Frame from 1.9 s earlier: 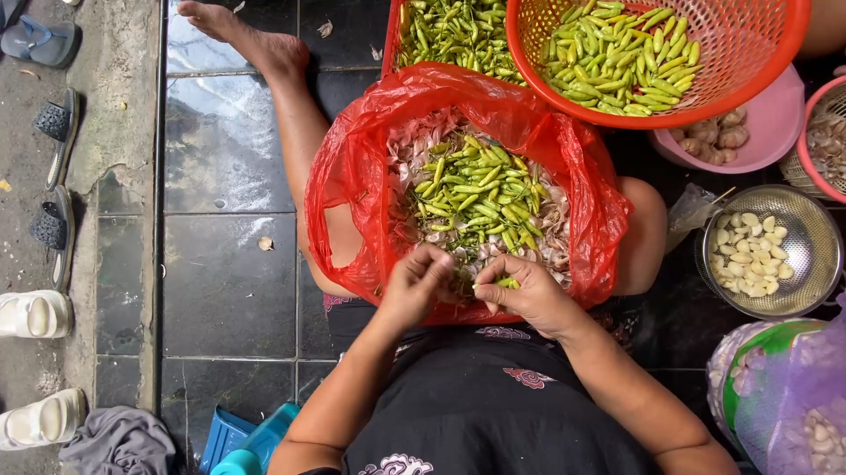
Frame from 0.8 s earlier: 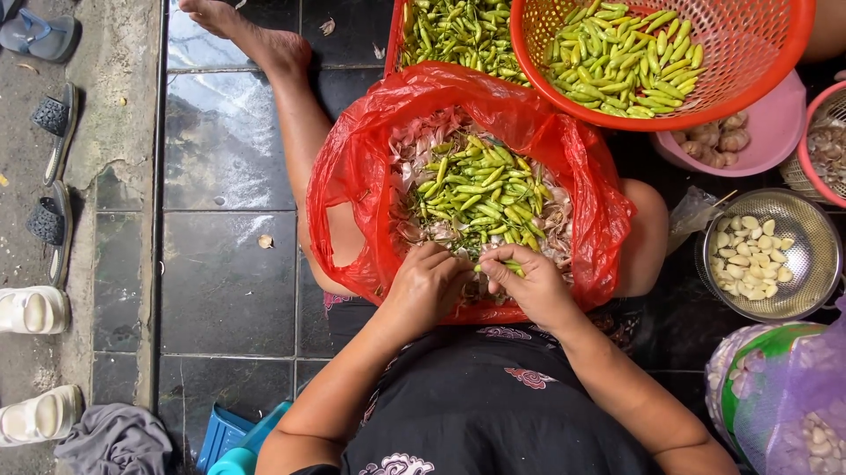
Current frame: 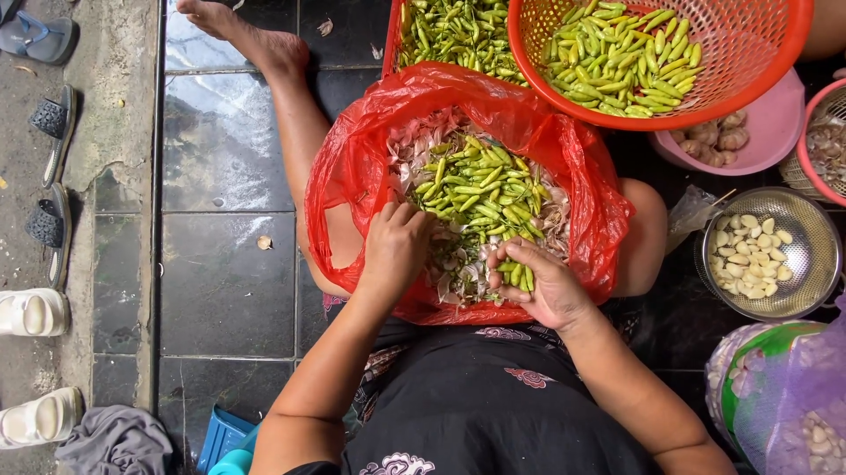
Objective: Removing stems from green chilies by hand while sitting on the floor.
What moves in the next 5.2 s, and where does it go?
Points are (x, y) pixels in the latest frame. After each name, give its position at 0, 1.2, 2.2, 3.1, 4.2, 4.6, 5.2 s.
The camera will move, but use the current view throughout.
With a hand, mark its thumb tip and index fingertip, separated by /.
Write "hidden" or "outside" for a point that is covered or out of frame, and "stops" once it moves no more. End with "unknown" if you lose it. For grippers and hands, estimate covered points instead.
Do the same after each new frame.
handful of green chilies: (517, 274) (519, 278) (510, 286) (507, 272) (526, 273) (525, 275) (512, 294)
left hand: (433, 221)/(430, 222) (411, 210)/(415, 208) (473, 288)/(470, 287) (464, 255)/(455, 250) (433, 242)/(434, 236) (435, 220)/(425, 218) (439, 247)/(444, 240)
right hand: (512, 248)/(502, 256) (512, 261)/(503, 256) (500, 257)/(493, 262) (492, 258)/(487, 248) (525, 243)/(517, 254) (526, 238)/(517, 254) (496, 260)/(488, 263)

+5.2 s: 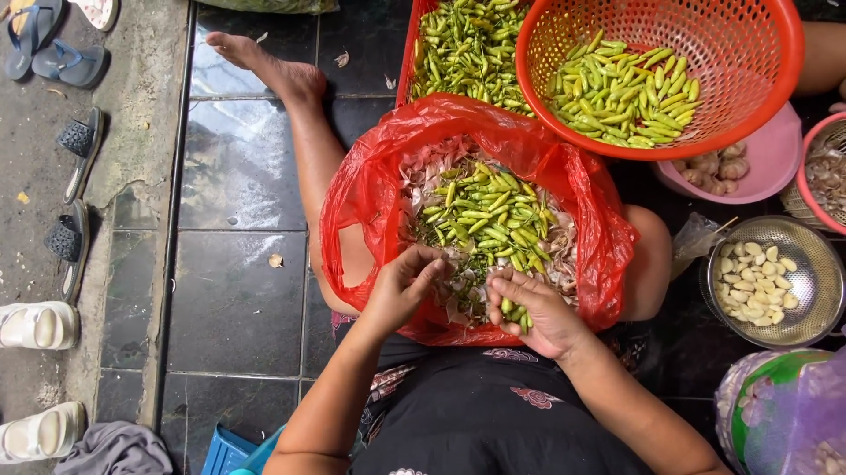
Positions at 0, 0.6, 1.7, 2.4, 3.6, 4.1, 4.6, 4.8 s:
handful of green chilies: (516, 313) (510, 300) (517, 303) (508, 303) (514, 295) (515, 296) (633, 163) hidden
left hand: (446, 265)/(450, 259) (475, 298)/(470, 292) (446, 244)/(441, 242) (473, 298)/(469, 297) (474, 290)/(468, 284) (471, 283)/(471, 292) (458, 242)/(462, 240) (452, 247)/(460, 225)
right hand: (500, 279)/(492, 282) (486, 297)/(487, 290) (505, 279)/(501, 277) (495, 279)/(486, 279) (490, 287)/(485, 275) (497, 285)/(490, 281) (647, 122)/(638, 122) (723, 51)/(679, 83)

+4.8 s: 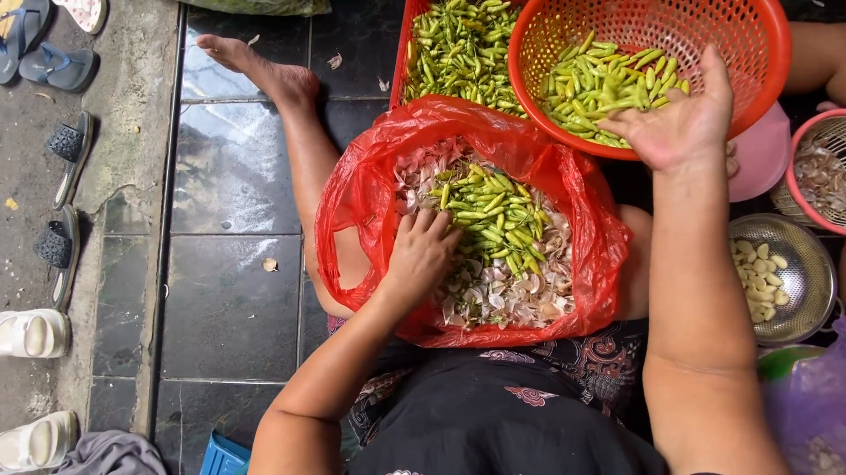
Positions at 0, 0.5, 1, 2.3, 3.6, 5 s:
handful of green chilies: hidden hidden (477, 272) (486, 269) (540, 271) (524, 281)
left hand: (448, 245)/(456, 222) (466, 251)/(457, 243) (466, 265)/(465, 271) (465, 272)/(470, 264) (479, 245)/(474, 247) (457, 239)/(455, 241)
right hand: (713, 49)/(670, 82) (586, 191)/(582, 179) (482, 277)/(477, 269) (481, 280)/(477, 253) (545, 255)/(538, 252) (520, 272)/(506, 269)

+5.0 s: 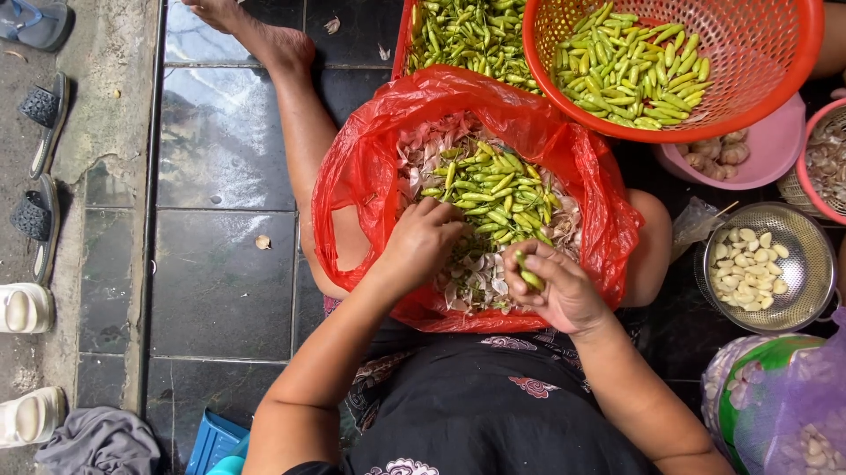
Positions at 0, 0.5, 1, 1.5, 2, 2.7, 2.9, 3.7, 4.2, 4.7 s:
handful of green chilies: (530, 274) (548, 270) (510, 267) (531, 278) (544, 268) (505, 290) (520, 281) hidden hidden hidden
handful of green chilies: hidden hidden hidden hidden hidden hidden hidden hidden (497, 260) (557, 243)
left hand: (461, 229)/(459, 230) (450, 230)/(461, 220) (484, 263)/(478, 253) (461, 254)/(467, 243) (486, 263)/(478, 254) (494, 269)/(490, 265) (480, 232)/(481, 220) (483, 251)/(476, 244) (483, 254)/(487, 255) (477, 240)/(471, 224)
right hand: (526, 264)/(512, 261) (544, 250)/(528, 249) (485, 271)/(485, 254) (519, 259)/(511, 249) (544, 258)/(528, 238) (514, 250)/(488, 259) (529, 245)/(503, 260) (587, 219)/(581, 179) (500, 267)/(497, 255) (577, 241)/(566, 232)

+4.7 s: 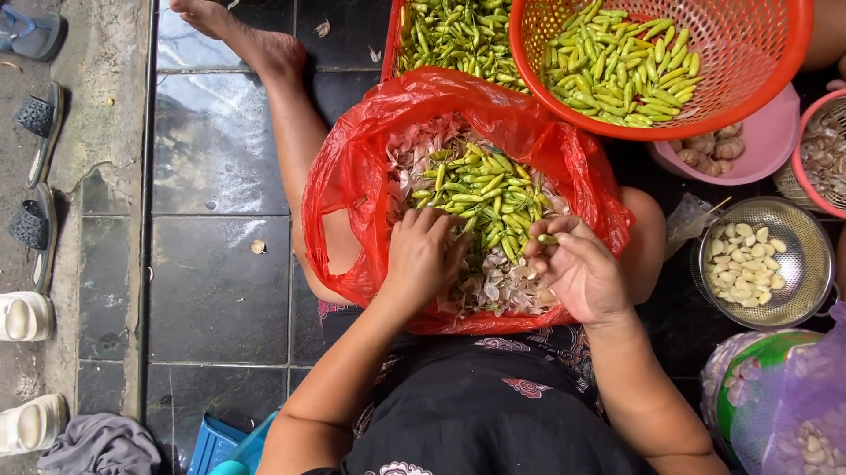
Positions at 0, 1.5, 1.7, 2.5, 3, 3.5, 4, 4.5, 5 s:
handful of green chilies: (546, 239) (521, 250) (533, 247) (506, 264) (541, 246) (541, 246) (522, 253) (543, 252) (522, 259)
left hand: (466, 237)/(461, 222) (457, 250)/(453, 235) (464, 250)/(456, 243) (487, 274)/(485, 277) (468, 247)/(472, 239) (475, 245)/(472, 243) (489, 260)/(490, 259) (485, 232)/(479, 222) (487, 246)/(484, 253)
right hand: (565, 236)/(555, 228) (529, 245)/(520, 241) (552, 230)/(536, 233) (516, 252)/(502, 250) (552, 227)/(538, 223) (521, 246)/(519, 227) (525, 230)/(514, 240) (548, 231)/(538, 236) (496, 261)/(500, 251)

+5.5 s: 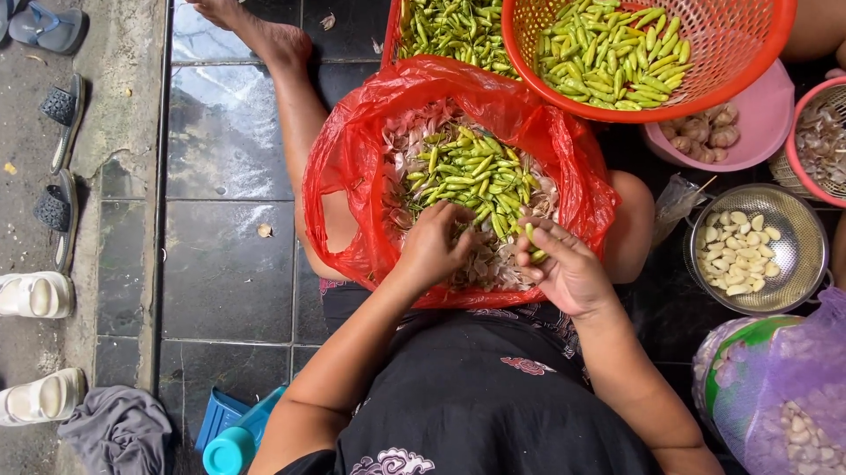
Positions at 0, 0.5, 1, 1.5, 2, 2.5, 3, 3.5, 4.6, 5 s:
handful of green chilies: (537, 247) (534, 247) (511, 261) (541, 254) (530, 260) (520, 262) (549, 254) (525, 257) (555, 255) (552, 256)
left hand: (470, 233)/(467, 220) (472, 243)/(468, 244) (481, 265)/(479, 263) (467, 232)/(460, 230) (479, 245)/(474, 242) (486, 263)/(483, 267) (484, 227)/(476, 223) (488, 265)/(481, 258) (499, 231)/(493, 220) (487, 222)/(483, 224)
right hand: (537, 233)/(524, 220) (514, 243)/(510, 230) (502, 250)/(494, 248) (550, 224)/(541, 248) (515, 242)/(508, 234) (499, 261)/(496, 255) (555, 229)/(543, 240) (501, 254)/(500, 243) (562, 225)/(547, 238) (542, 229)/(539, 224)

